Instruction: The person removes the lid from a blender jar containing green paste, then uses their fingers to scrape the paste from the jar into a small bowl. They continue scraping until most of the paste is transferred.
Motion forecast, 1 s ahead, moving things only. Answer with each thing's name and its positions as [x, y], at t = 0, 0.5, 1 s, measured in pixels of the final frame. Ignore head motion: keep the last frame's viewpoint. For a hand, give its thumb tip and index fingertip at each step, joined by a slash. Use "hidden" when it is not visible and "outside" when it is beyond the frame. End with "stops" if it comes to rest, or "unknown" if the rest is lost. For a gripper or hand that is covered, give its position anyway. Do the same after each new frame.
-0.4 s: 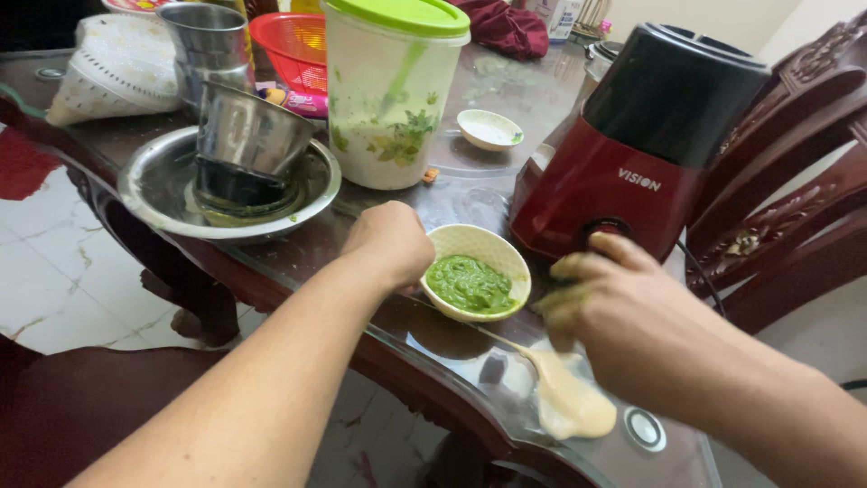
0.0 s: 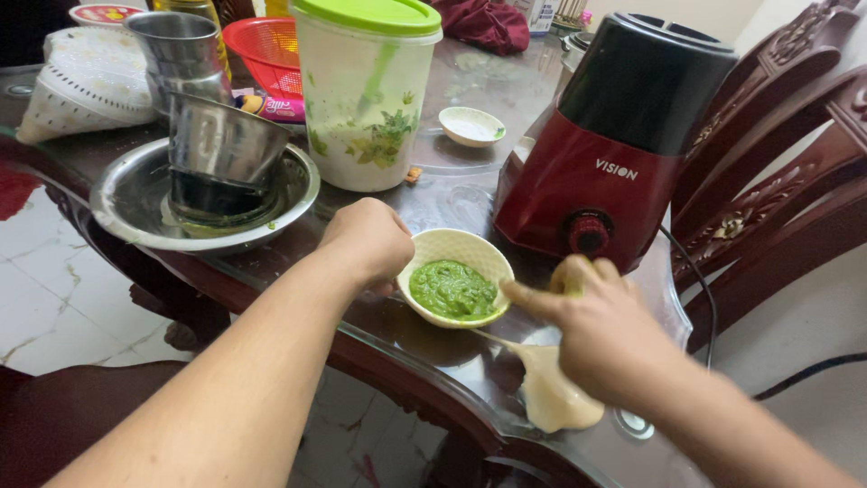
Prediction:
left hand: [396, 249]/[412, 247] [390, 254]/[403, 253] [392, 259]/[400, 266]
right hand: [588, 336]/[505, 287] [516, 343]/[460, 276] [563, 298]/[491, 264]

